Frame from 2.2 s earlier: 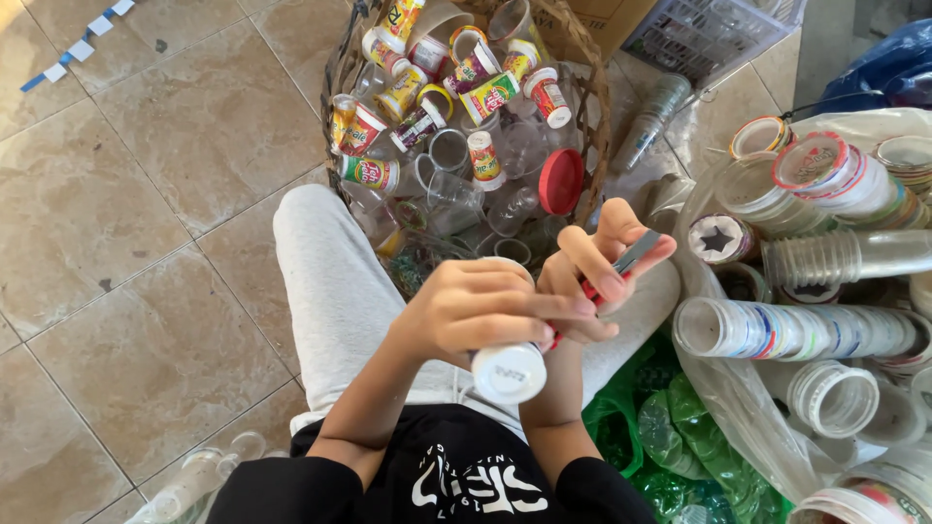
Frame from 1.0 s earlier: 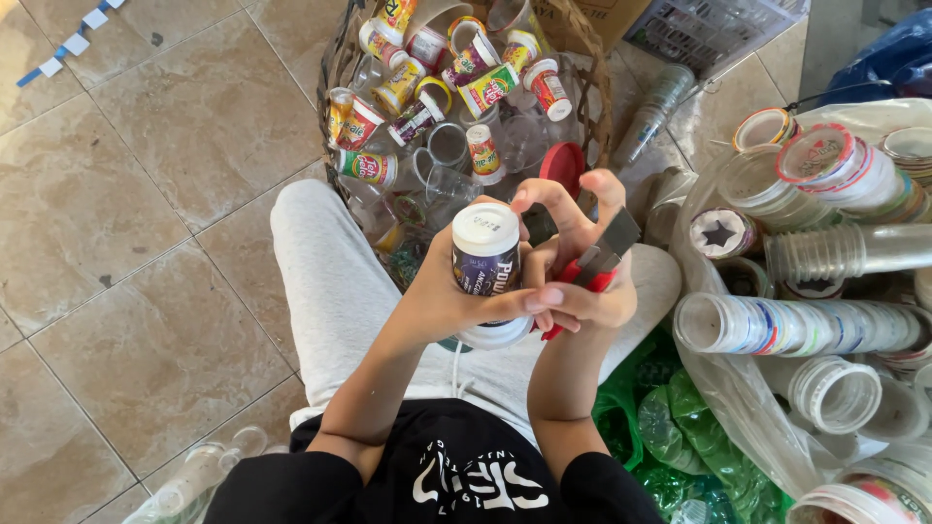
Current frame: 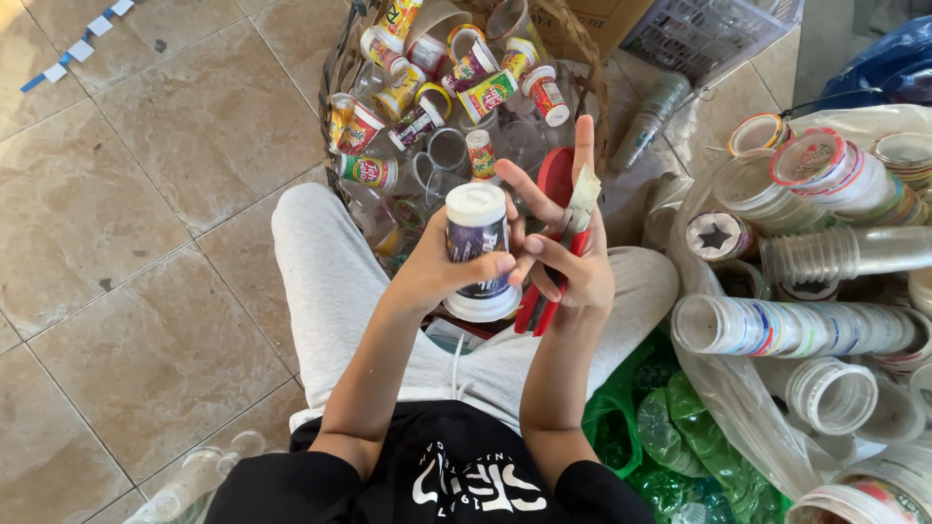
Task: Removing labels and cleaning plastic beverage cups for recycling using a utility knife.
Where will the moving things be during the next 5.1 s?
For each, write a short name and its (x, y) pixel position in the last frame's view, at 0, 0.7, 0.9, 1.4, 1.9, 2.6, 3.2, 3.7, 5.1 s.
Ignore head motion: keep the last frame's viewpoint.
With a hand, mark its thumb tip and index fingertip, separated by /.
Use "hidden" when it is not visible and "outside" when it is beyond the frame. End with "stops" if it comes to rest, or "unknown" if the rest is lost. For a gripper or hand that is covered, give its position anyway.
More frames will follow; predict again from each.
dark purple Power cup: (479, 250) (521, 260) (519, 260) (475, 217) (447, 190) (451, 193) (434, 215) (431, 219) (436, 233)
red utility knife: (564, 255) (574, 256) (571, 256) (559, 266) (541, 273) (518, 273) (522, 277) (522, 267) (511, 278)
left hand: (507, 264)/(510, 217) (553, 276)/(543, 229) (550, 271)/(539, 227) (506, 224)/(483, 180) (458, 198)/(448, 144) (480, 188)/(445, 150) (475, 199)/(412, 169) (473, 198)/(403, 176) (474, 212)/(404, 191)
right hand: (536, 241)/(598, 130) (590, 255)/(635, 149) (587, 255)/(631, 149) (590, 248)/(614, 150) (547, 215)/(578, 160) (490, 264)/(505, 241) (495, 258)/(500, 245) (498, 249)/(501, 238) (524, 267)/(514, 258)

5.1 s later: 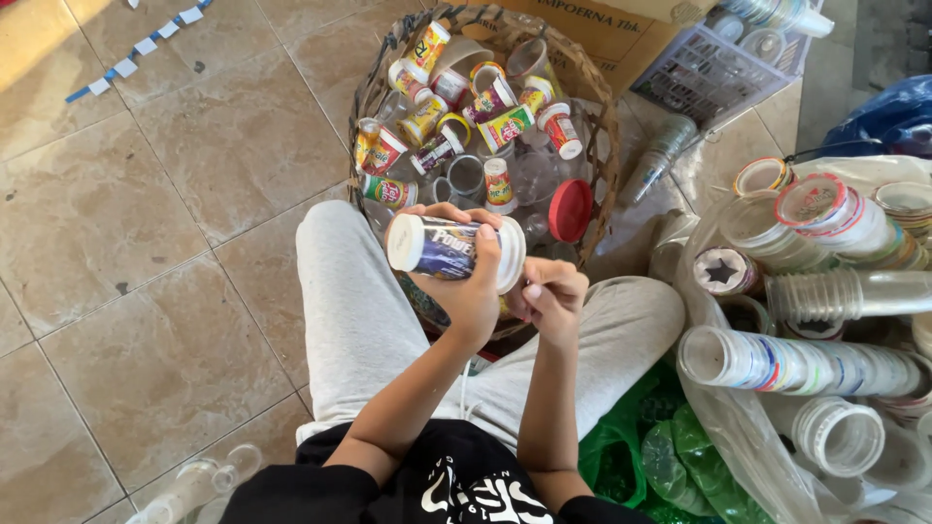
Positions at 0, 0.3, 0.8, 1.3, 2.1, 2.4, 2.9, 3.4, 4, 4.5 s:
dark purple Power cup: (453, 249) (447, 246) (451, 249) (469, 262) (502, 253) (497, 184) (522, 188) (513, 197) (477, 199) (425, 199)
red utility knife: (521, 295) (515, 295) (510, 294) hidden hidden (553, 285) (545, 283) (550, 281) (525, 266) (515, 239)
left hand: (490, 231)/(424, 208) (481, 228)/(415, 205) (495, 233)/(427, 211) (513, 248)/(447, 222) (541, 252)/(491, 209) (481, 169)/(505, 160) (511, 158)/(532, 142) (513, 174)/(523, 159) (476, 172)/(490, 181) (413, 164)/(417, 170)
right hand: (534, 285)/(525, 277) (521, 273)/(517, 263) (521, 259)/(515, 260) (552, 276)/(547, 271) (585, 267)/(576, 272) (568, 267)/(564, 260) (537, 270)/(541, 259) (532, 259)/(543, 254) (503, 247)/(510, 241) (491, 244)/(496, 225)

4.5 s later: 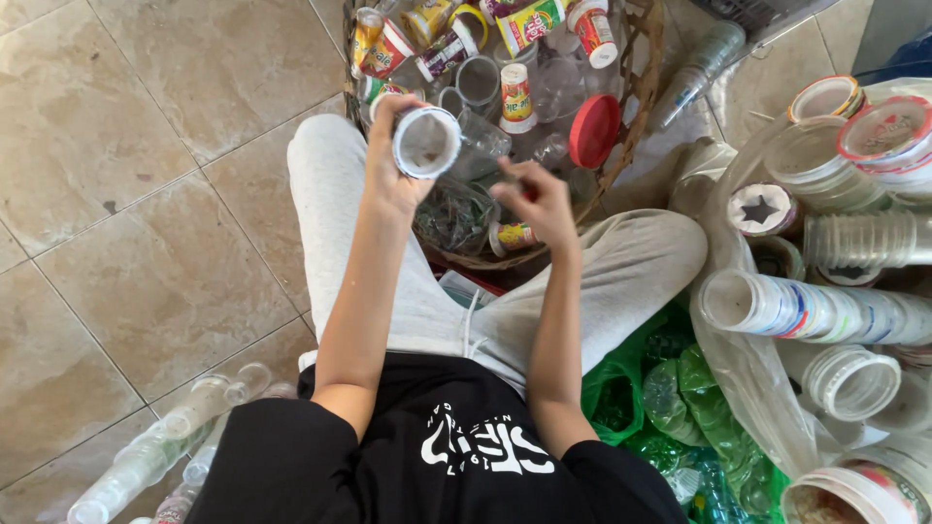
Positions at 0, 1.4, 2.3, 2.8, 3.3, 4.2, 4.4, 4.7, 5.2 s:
dark purple Power cup: (421, 138) (386, 107) (336, 145) (324, 193) (318, 224) (307, 283) (303, 286) (308, 277) (307, 274)
red utility knife: (521, 186) (483, 244) (507, 223) (521, 213) (507, 206) (436, 230) (403, 251) (382, 249) (382, 241)
woven basket of plastic cups: (498, 96) (494, 95) (394, 48) (372, 70) (364, 96) (288, 165) (257, 178) (236, 184) (228, 166)
left hand: (407, 96)/(413, 104) (396, 92)/(385, 93) (342, 124)/(312, 143) (324, 173)/(301, 198) (305, 205)/(310, 212) (305, 262)/(295, 280) (300, 265)/(259, 291) (309, 259)/(270, 286) (311, 257)/(280, 277)
right hand: (494, 190)/(501, 169) (448, 249)/(471, 244) (471, 229)/(472, 220) (486, 220)/(483, 216) (480, 246)/(471, 223) (390, 259)/(393, 250) (386, 268)/(385, 258) (377, 264)/(373, 252) (370, 258)/(366, 248)

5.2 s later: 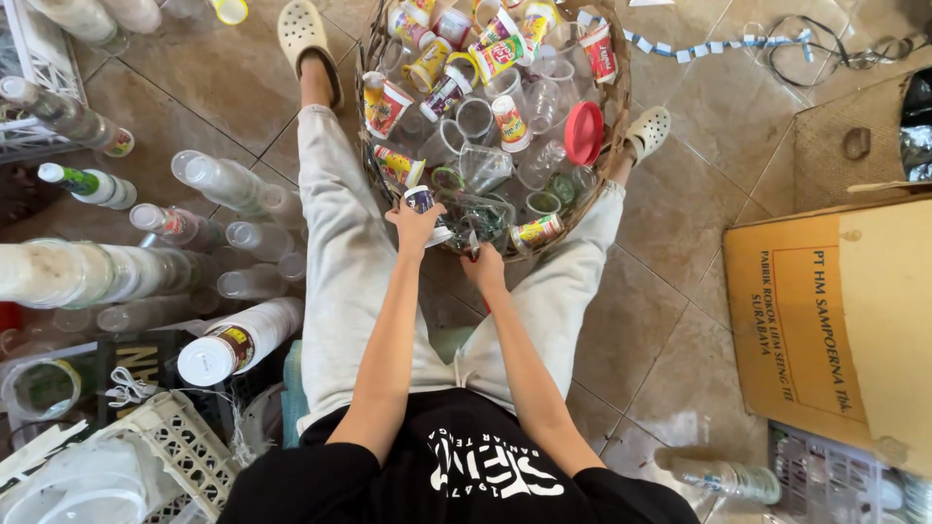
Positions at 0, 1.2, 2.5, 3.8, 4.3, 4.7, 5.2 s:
dark purple Power cup: (427, 213) (165, 236) (312, 189) (312, 204) hidden hidden hidden
red utility knife: (479, 259) (488, 289) (488, 277) (494, 292) (540, 299) (577, 305) (574, 336)
woven basket of plastic cups: (492, 111) (533, 97) (519, 72) (530, 92) (523, 96) (550, 89) (615, 159)
left hand: (442, 209)/(414, 195) (186, 213)/(111, 209) (322, 195)/(307, 177) (324, 213)/(319, 193) (321, 123)/(307, 103) (452, 125)/(439, 121) (491, 165)/(483, 154)
right hand: (461, 256)/(468, 249) (480, 251)/(470, 246) (482, 240)/(474, 242) (488, 249)/(480, 246) (553, 230)/(558, 233) (532, 257)/(558, 278) (539, 277)/(567, 305)

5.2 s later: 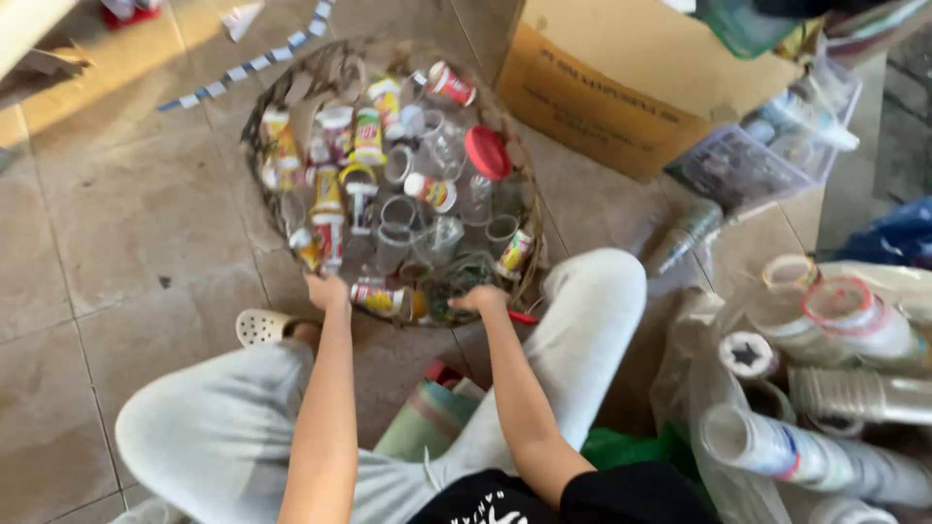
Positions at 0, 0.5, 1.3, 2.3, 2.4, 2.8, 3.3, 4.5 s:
red utility knife: (507, 313) (527, 320) (537, 349) (522, 308) (526, 310) (595, 248) (603, 249) (617, 256)
woven basket of plastic cups: (396, 182) (436, 166) (497, 202) (497, 191) stops
red-labelled plastic cup: (328, 240) (328, 240) (328, 240) (471, 162) (496, 150) (543, 182) (539, 187) (544, 214)
left hand: (321, 275)/(305, 274) (359, 240)/(343, 236) (395, 238)/(374, 241) (470, 187)/(448, 153) (497, 177)/(477, 135) (541, 202)/(526, 148) (521, 204)/(531, 168) (531, 227)/(550, 188)
right hand: (443, 307)/(479, 299) (479, 333)/(498, 314) (476, 352)/(494, 354) (546, 292)/(547, 289) (552, 283)/(553, 281) (607, 204)/(593, 208) (613, 204)/(600, 207) (642, 211)/(632, 212)

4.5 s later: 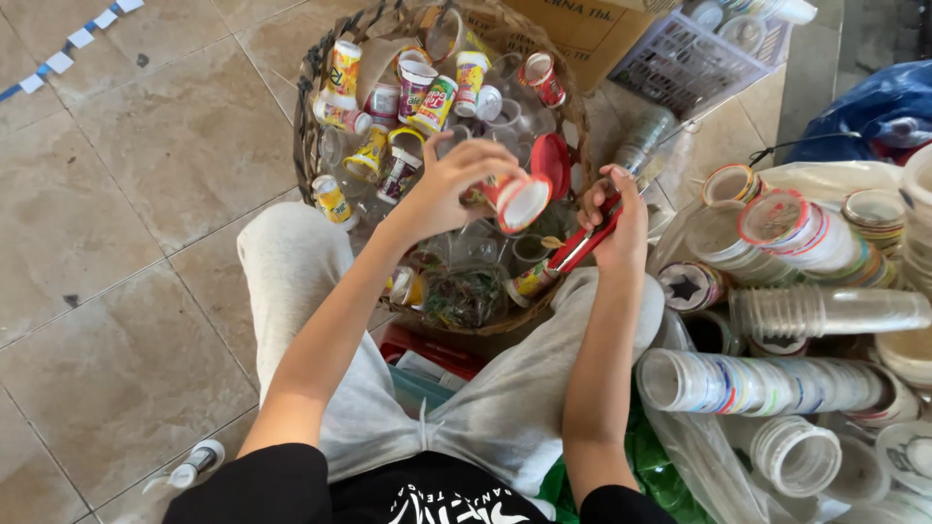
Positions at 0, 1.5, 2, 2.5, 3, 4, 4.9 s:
red utility knife: (594, 226) (590, 232) (588, 225) (587, 213) (578, 223) (563, 240) (549, 249)
red-labelled plastic cup: (510, 196) (497, 108) stops
purple and white plastic cup: (414, 86) (414, 86) (420, 52) (430, 50) (564, 138) (492, 306) (475, 320)
left hand: (497, 211)/(514, 169) (432, 149)/(425, 123) (418, 86)/(430, 67) (417, 73)/(418, 66) (476, 158)/(482, 150) (486, 231)/(502, 212) (477, 247)/(507, 187)
right hand: (619, 173)/(608, 174) (604, 173)/(592, 173) (595, 170)/(583, 170) (582, 167)/(572, 167) (588, 172)/(575, 172) (538, 211)/(544, 220) (519, 217)/(517, 220)

